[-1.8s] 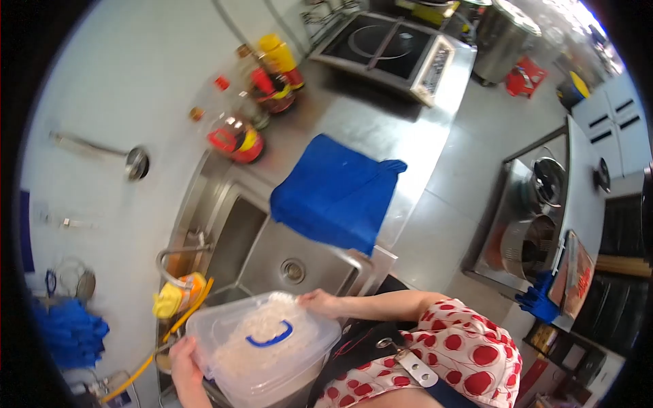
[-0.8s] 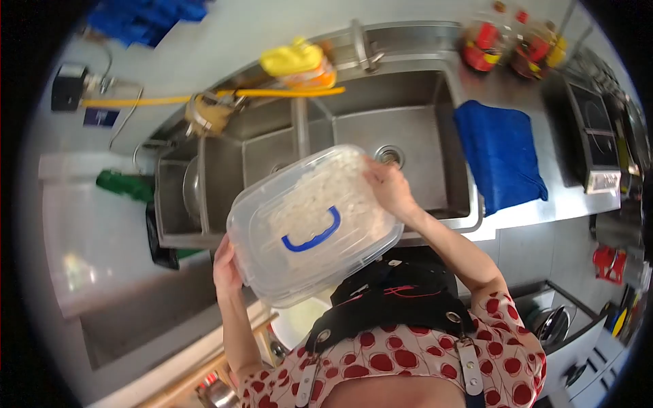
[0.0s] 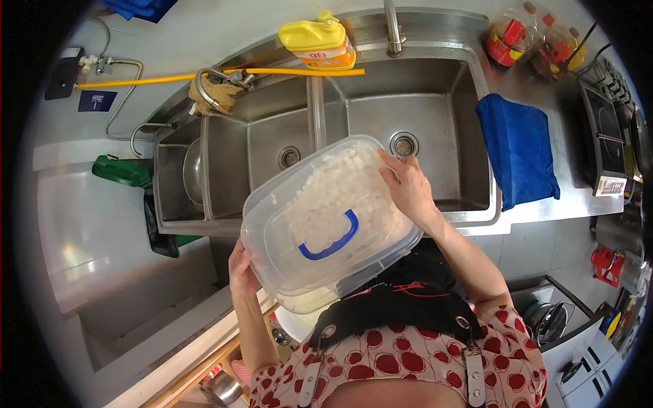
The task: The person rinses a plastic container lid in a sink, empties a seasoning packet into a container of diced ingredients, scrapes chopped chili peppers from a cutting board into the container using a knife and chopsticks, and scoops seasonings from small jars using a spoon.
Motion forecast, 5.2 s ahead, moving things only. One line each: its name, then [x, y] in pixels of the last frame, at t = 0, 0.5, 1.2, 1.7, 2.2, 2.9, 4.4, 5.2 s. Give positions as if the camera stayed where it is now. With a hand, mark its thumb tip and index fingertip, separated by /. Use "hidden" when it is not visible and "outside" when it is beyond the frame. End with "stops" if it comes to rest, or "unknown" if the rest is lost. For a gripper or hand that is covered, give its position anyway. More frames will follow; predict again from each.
clear plastic container of diced white food: [331, 222] [342, 218] [386, 186] [409, 165] [423, 156] [439, 150] [395, 166] [438, 149]
clear plastic lid with blue handle: [328, 218] [341, 208] [387, 171] [411, 152] [424, 144] [440, 140] [398, 154] [438, 138]
left hand: [248, 251]/[254, 229] [249, 226]/[247, 204] [312, 123]/[302, 106] [363, 74]/[349, 63] [398, 55]/[381, 48] [434, 47]/[417, 43] unknown
right hand: [386, 173]/[383, 153] [400, 165]/[398, 150] [429, 166]/[422, 157] [440, 161]/[431, 154] [444, 158]/[435, 153] stops

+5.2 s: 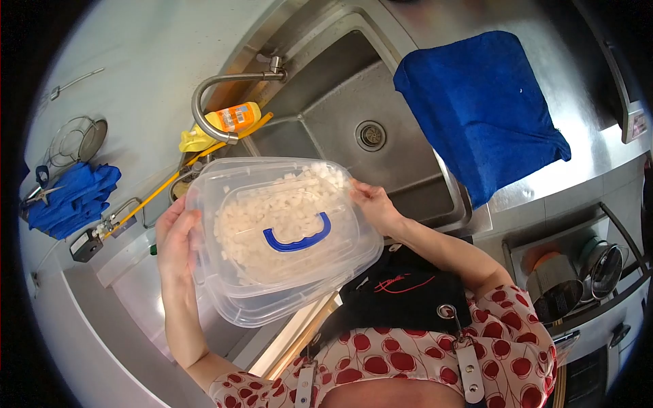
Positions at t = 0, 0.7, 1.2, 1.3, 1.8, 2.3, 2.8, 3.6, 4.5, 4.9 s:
clear plastic container of diced white food: [284, 239] [284, 238] [284, 236] [284, 236] [284, 239] [281, 248] [280, 254] [282, 250] [283, 242] [284, 241]
clear plastic lid with blue handle: [286, 223] [286, 223] [286, 222] [286, 222] [286, 224] [282, 233] [282, 238] [285, 235] [285, 226] [286, 225]
left hand: [195, 216]/[201, 193] [196, 212]/[202, 191] [199, 203]/[207, 182] [200, 204]/[207, 183] [199, 208]/[206, 187] [192, 223]/[197, 199] [191, 230]/[197, 205] [193, 225]/[198, 192] [195, 207]/[204, 181] [195, 205]/[205, 179]
right hand: [351, 191]/[344, 184] [348, 193]/[342, 186] [349, 195]/[342, 188] [350, 195]/[343, 189] [350, 197]/[345, 191] [347, 201]/[339, 191] [346, 206]/[337, 198] [348, 205]/[339, 196] stops

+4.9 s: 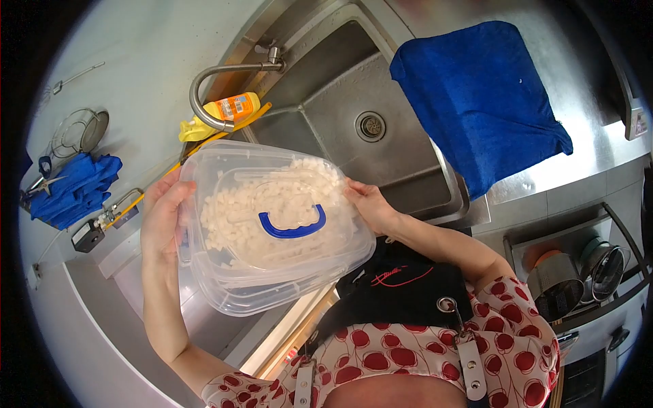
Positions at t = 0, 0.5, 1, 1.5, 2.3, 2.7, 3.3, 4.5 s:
left hand: [188, 190]/[199, 165] [187, 190]/[196, 168] [184, 205]/[191, 180] [185, 193]/[194, 169] [187, 189]/[197, 166] [189, 191]/[199, 167] [189, 188]/[199, 164] [196, 176]/[207, 158]

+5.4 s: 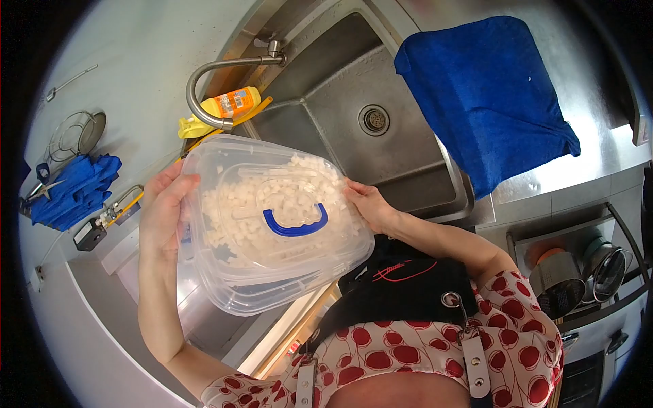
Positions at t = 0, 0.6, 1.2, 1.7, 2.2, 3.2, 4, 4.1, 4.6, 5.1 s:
clear plastic container of diced white food: [276, 224] [278, 223] [294, 215] [316, 211] [378, 179] [523, 81] [542, 87] [544, 77] stops
clear plastic lid with blue handle: [281, 208] [282, 207] [282, 218] [275, 254] [338, 268] [563, 113] [557, 132] [554, 125] [484, 91] [326, 168]
left hand: [194, 181]/[204, 160] [194, 181]/[204, 160] [200, 233]/[201, 212] [245, 264]/[241, 251] [252, 244]/[249, 225] [471, 28]/[460, 12] [444, 29]/[437, 38] [442, 27]/[435, 37] [329, 71]/[332, 72] [275, 217]/[278, 214]
right hand: [344, 189]/[336, 182] [346, 186]/[338, 181] [349, 168]/[344, 162] [296, 230]/[288, 206] [426, 288]/[450, 259] [624, 149]/[635, 135] [620, 181]/[638, 163] [612, 181]/[631, 164] [640, 220]/[645, 220] [629, 188]/[632, 186]

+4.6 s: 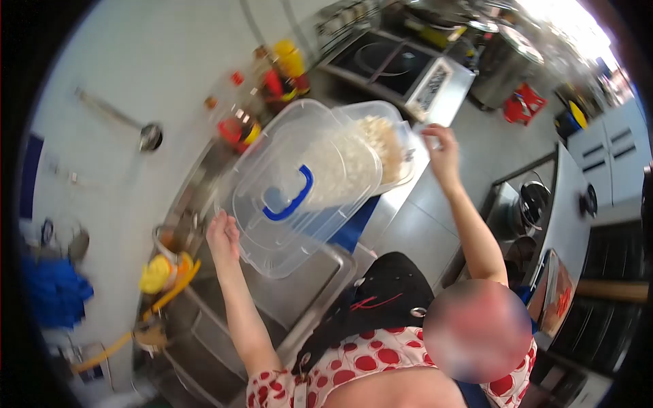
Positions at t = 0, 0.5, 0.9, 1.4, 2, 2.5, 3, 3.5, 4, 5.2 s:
clear plastic lid with blue handle: [294, 189] [245, 291] [234, 303] [236, 299] [233, 299] [232, 302] [228, 308] [214, 320] [217, 320] [239, 337]
left hand: [222, 214]/[224, 216] [224, 339]/[225, 336] [233, 355]/[234, 355] [232, 353]/[233, 352] [230, 353]/[231, 351] [234, 357]/[235, 356] [231, 361]/[234, 361] [228, 367]/[226, 359] [231, 369]/[227, 359] [234, 376]/[234, 381]
right hand: [422, 139]/[424, 134] [388, 142]/[387, 139] [356, 140]/[357, 135] [356, 140]/[358, 134] [328, 223]/[319, 228] [397, 407]/outside [336, 294]/[329, 285] [342, 253]/[339, 243] [342, 254]/[340, 245] [308, 275]/[304, 269]

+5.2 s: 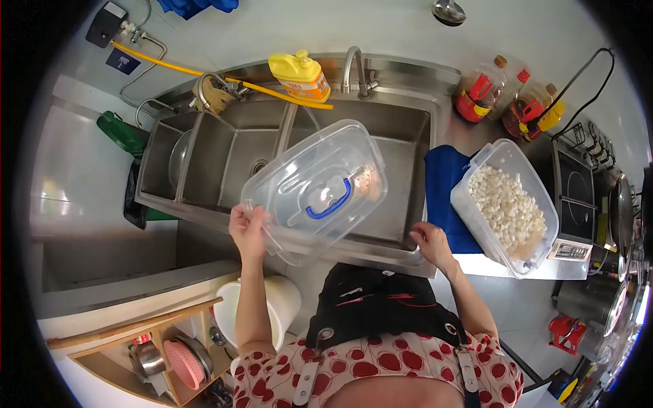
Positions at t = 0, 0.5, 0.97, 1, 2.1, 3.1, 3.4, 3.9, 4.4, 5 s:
clear plastic lid with blue handle: [316, 192] [322, 149] [320, 133] [320, 133] [318, 145] [327, 155] [298, 165] [291, 170] [283, 201] [281, 203]
left hand: [262, 207]/[255, 209] [330, 193]/[328, 190] [335, 173]/[334, 171] [335, 173]/[333, 171] [325, 184]/[322, 182] [302, 181]/[297, 175] [261, 183]/[255, 181] [236, 182]/[232, 178] [238, 201]/[237, 196] [239, 201]/[237, 192]
right hand: [414, 230]/[415, 223] [378, 86]/[375, 76] [377, 89]/[373, 83] [378, 90]/[374, 84] [384, 86]/[386, 84] [379, 82]/[382, 83] [370, 73]/[375, 75] [353, 159]/[358, 163] [326, 199]/[335, 196] [366, 230]/[373, 223]

